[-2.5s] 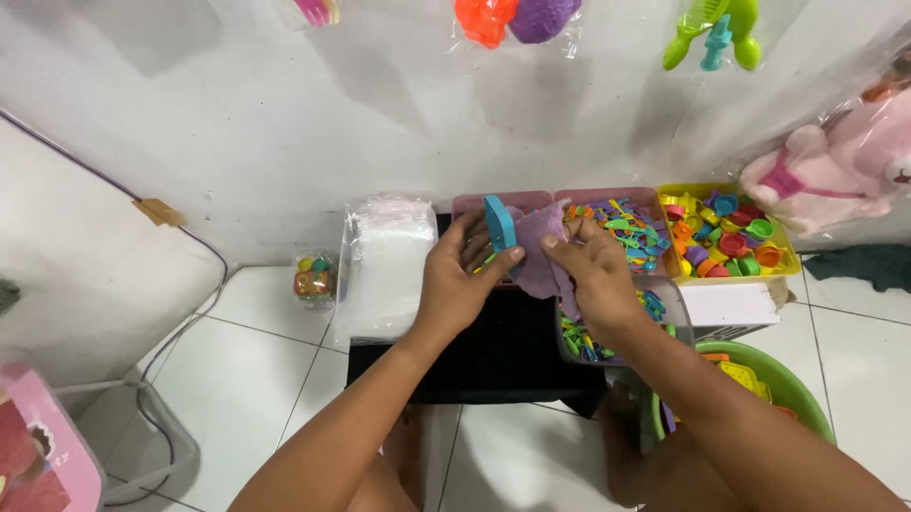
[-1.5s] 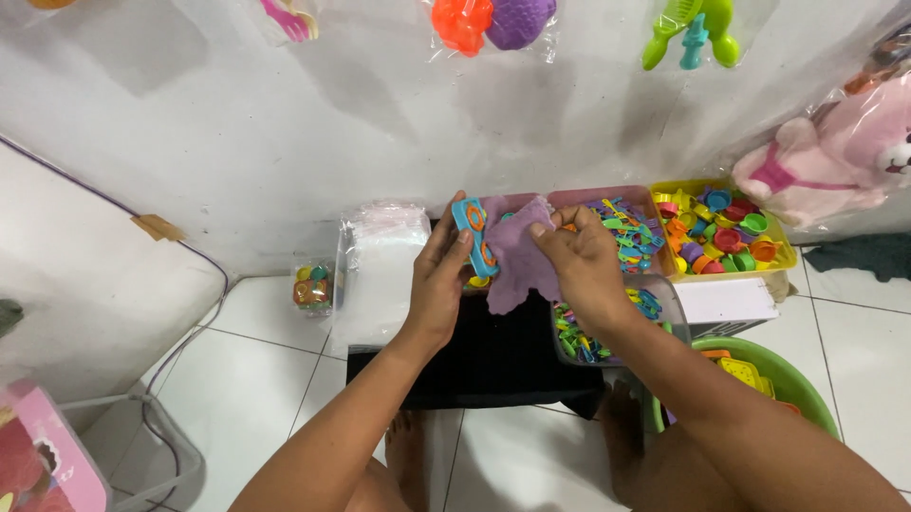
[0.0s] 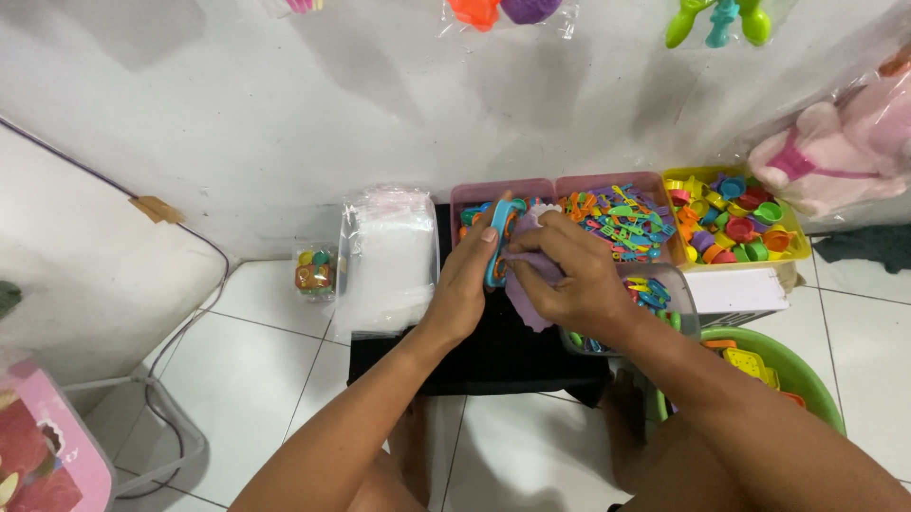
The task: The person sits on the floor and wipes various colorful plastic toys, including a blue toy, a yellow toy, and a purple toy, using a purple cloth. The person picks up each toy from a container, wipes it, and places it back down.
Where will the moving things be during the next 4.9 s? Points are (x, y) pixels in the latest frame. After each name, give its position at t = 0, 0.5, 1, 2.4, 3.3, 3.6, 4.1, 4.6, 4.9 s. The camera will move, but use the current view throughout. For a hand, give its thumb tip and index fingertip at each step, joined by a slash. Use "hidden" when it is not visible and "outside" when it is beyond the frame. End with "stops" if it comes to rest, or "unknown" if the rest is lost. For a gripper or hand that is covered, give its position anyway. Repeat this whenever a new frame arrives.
blue toy stove with orange burners: (503, 242) (504, 239) (513, 222) (508, 240) (486, 241) (475, 237) (499, 254) (504, 235) (493, 203)
purple and white cloth: (531, 273) (538, 286) (530, 287) (543, 186) (481, 193) (471, 201) (516, 224) (528, 270) (504, 242)
left hand: (495, 232)/(511, 190) (490, 244)/(507, 193) (509, 246)/(510, 190) (498, 232)/(501, 199) (490, 217)/(470, 191) (487, 218)/(455, 189) (536, 247)/(500, 215) (527, 250)/(495, 195) (674, 358)/(669, 303)
right hand: (513, 255)/(506, 251) (519, 256)/(518, 252) (524, 243)/(522, 236) (562, 225)/(547, 183) (523, 249)/(508, 205) (514, 257)/(497, 215) (556, 208)/(541, 181) (502, 237)/(510, 199) (507, 190)/(516, 174)

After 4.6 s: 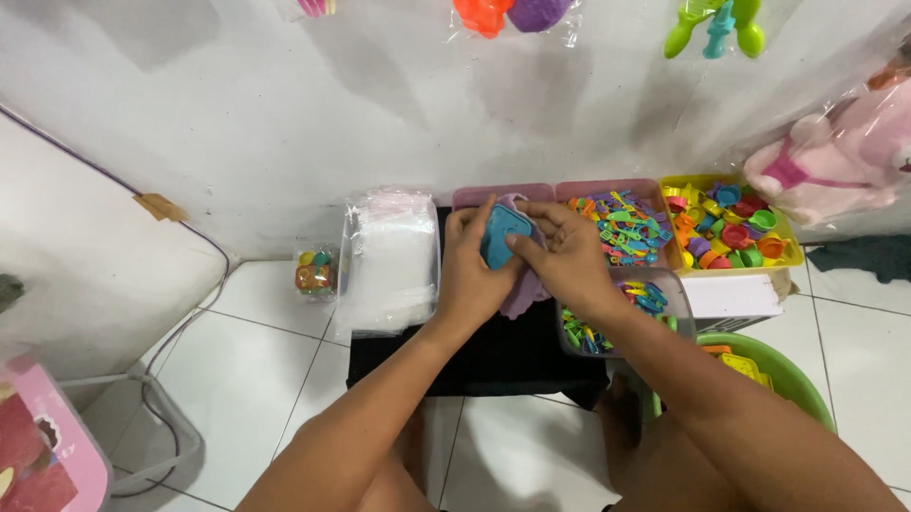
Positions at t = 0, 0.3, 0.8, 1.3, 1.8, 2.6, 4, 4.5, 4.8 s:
blue toy stove with orange burners: (503, 236) (492, 206) (528, 169) (560, 167) (547, 177) (530, 238) (513, 339) (501, 343) (501, 350)
purple and white cloth: (525, 270) (502, 244) (524, 206) (552, 201) (565, 158) (579, 197) (541, 322) (520, 312) (511, 312)
left hand: (525, 251)/(495, 197) (666, 354)/(661, 301) (708, 421)/(670, 375) (717, 454)/(706, 405) (566, 230)/(540, 190) (530, 207)/(537, 185) (503, 307)/(520, 329) (491, 307)/(501, 331) (490, 316)/(496, 335)
right hand: (500, 238)/(508, 202) (506, 193)/(515, 178) (551, 166)/(555, 155) (583, 168)/(589, 158) (565, 163)/(578, 145) (538, 234)/(547, 210) (530, 316)/(534, 304) (517, 330)/(511, 323) (514, 334)/(505, 330)

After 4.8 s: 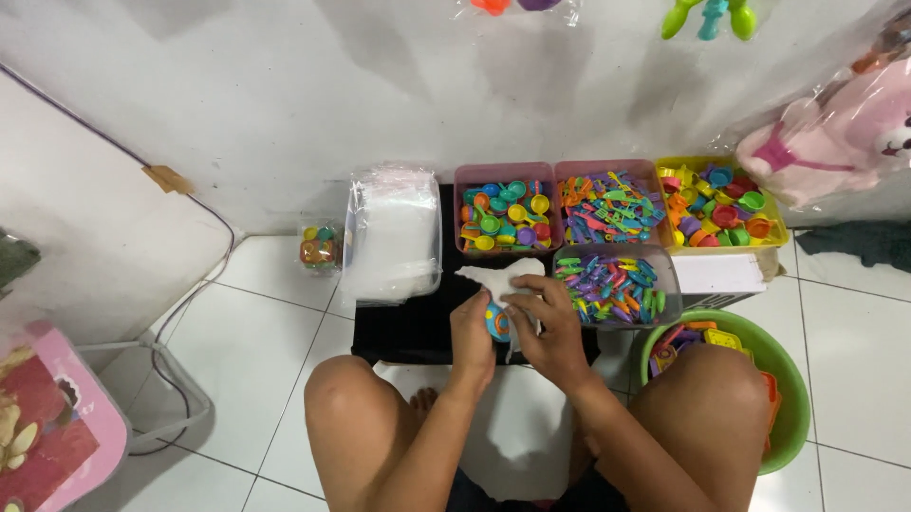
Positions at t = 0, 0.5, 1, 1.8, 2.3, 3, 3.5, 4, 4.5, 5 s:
blue toy stove with orange burners: (497, 321) (478, 326) (492, 320) (494, 331) (480, 340) (475, 330) (474, 326) (475, 317) (476, 309) (481, 301)
purple and white cloth: (507, 284) (487, 289) (512, 312) (514, 293) (489, 288) (494, 290) (473, 290) (483, 294) (495, 294) (483, 290)
left hand: (487, 289)/(492, 307) (464, 297)/(470, 307) (478, 292)/(495, 286) (474, 294)/(504, 294) (438, 297)/(479, 282) (450, 288)/(452, 283) (444, 272)/(463, 272) (491, 283)/(490, 308) (451, 294)/(479, 312) (463, 281)/(487, 297)
right hand: (510, 306)/(502, 301) (501, 317)/(494, 319) (521, 300)/(516, 297) (512, 308)/(509, 301) (492, 327)/(485, 317) (483, 327)/(468, 305) (481, 337)/(472, 308) (510, 316)/(502, 300) (498, 321)/(487, 306) (500, 316)/(490, 297)

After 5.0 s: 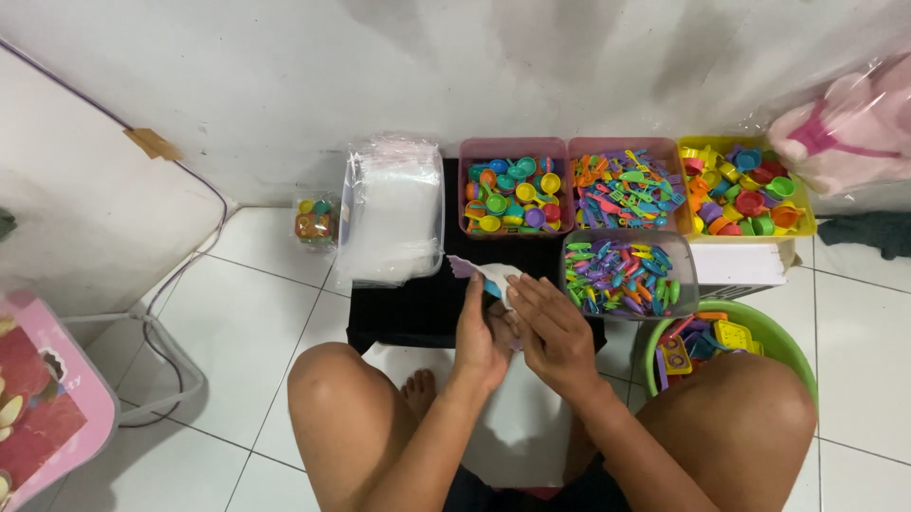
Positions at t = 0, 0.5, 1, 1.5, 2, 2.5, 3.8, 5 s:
blue toy stove with orange burners: (492, 290) (485, 302) (473, 306) (488, 313) (503, 314) (495, 308) hidden (494, 312)
purple and white cloth: (497, 280) (505, 276) (505, 278) (502, 271) (525, 274) (508, 283) (491, 296) (499, 279)
left hand: (475, 268)/(500, 286) (459, 276)/(484, 281) (450, 285)/(475, 278) (463, 274)/(489, 269) (472, 285)/(517, 323) (470, 275)/(502, 302) (436, 289)/(475, 273) (501, 285)/(503, 325)
right hand: (513, 309)/(505, 288) (514, 309)/(503, 288) (512, 309)/(498, 294) (512, 313)/(497, 294) (528, 298)/(515, 277) (517, 307)/(507, 289) (503, 329)/(491, 314) (535, 292)/(520, 270)

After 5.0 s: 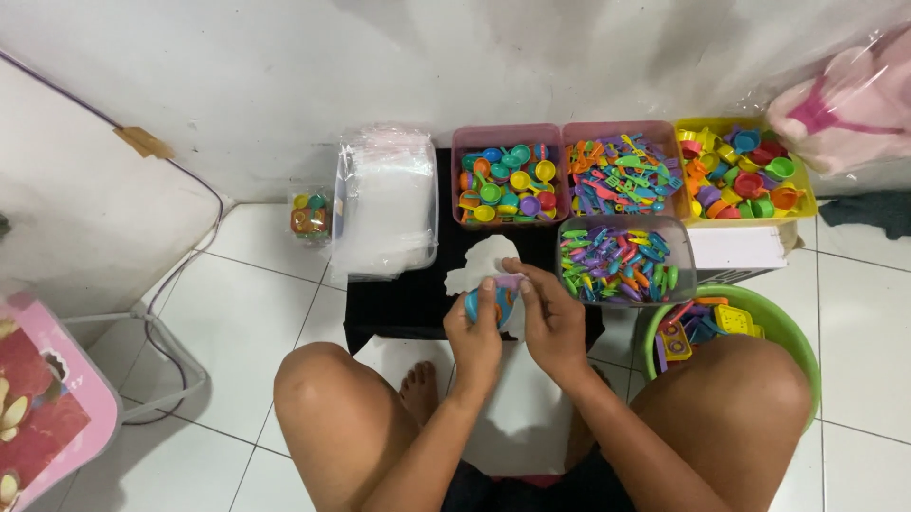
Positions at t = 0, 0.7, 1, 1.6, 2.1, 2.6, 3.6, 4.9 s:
blue toy stove with orange burners: (487, 304) (483, 284) (503, 283) (496, 288) (490, 293) stops
purple and white cloth: (488, 272) (515, 297) (558, 283) (528, 298) (438, 229) (415, 235) (504, 255) (495, 248)
small yellow toy cup: hidden hidden hidden hidden hidden hidden (511, 239) (532, 241)
left hand: (491, 277)/(494, 317) (464, 257)/(466, 248) (500, 284)/(499, 274) (503, 283)/(496, 265) (415, 222)/(413, 209) (403, 233)/(409, 225) (486, 238)/(483, 238) (507, 245)/(502, 242)
right hand: (524, 283)/(509, 261) (545, 293)/(533, 280) (610, 256)/(581, 256) (567, 288)/(567, 261) (714, 159)/(717, 152) (714, 172)/(726, 149) (527, 240)/(530, 242) (518, 253)/(533, 231)

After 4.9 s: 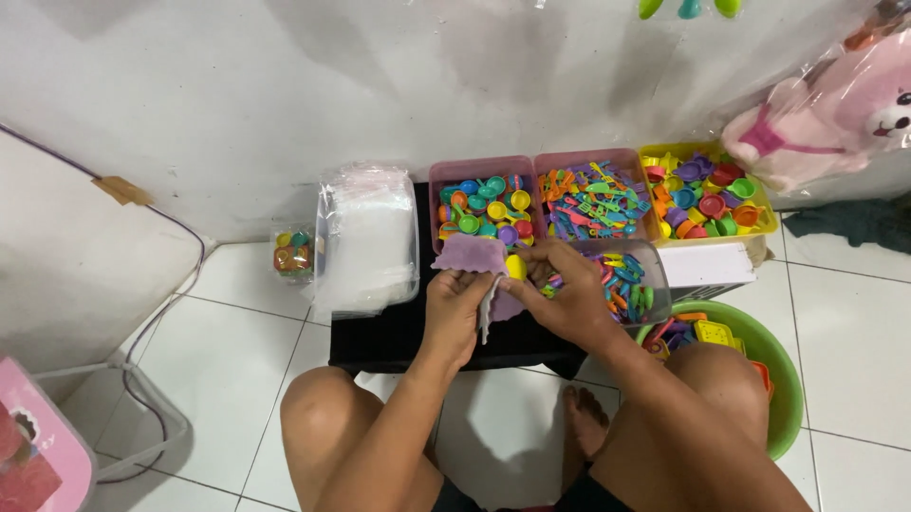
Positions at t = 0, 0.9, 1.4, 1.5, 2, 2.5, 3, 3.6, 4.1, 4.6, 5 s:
purple and white cloth: (481, 274) (488, 283) (500, 300) (504, 298) (497, 288) (492, 289) (494, 288) (498, 301) (486, 262) (502, 290) (507, 277)
small yellow toy cup: (515, 267) (506, 270) (505, 278) (510, 274) (516, 271) (504, 278) (507, 269) (501, 280) (515, 266) (502, 265) (493, 264)
left hand: (492, 272)/(487, 268) (482, 271)/(487, 271) (488, 268)/(488, 265) (493, 271)/(490, 268) (498, 269)/(486, 272) (491, 259)/(487, 260) (489, 275)/(489, 273) (480, 263)/(477, 275) (493, 275)/(501, 269) (492, 265)/(498, 266) (472, 261)/(475, 260)
right hand: (502, 279)/(516, 258) (496, 283)/(503, 255) (510, 294)/(502, 258) (514, 291)/(508, 256) (505, 293)/(506, 258) (500, 293)/(499, 260) (500, 287)/(504, 255) (495, 299)/(502, 260) (507, 278)/(508, 254) (510, 290)/(497, 258) (510, 270)/(521, 273)

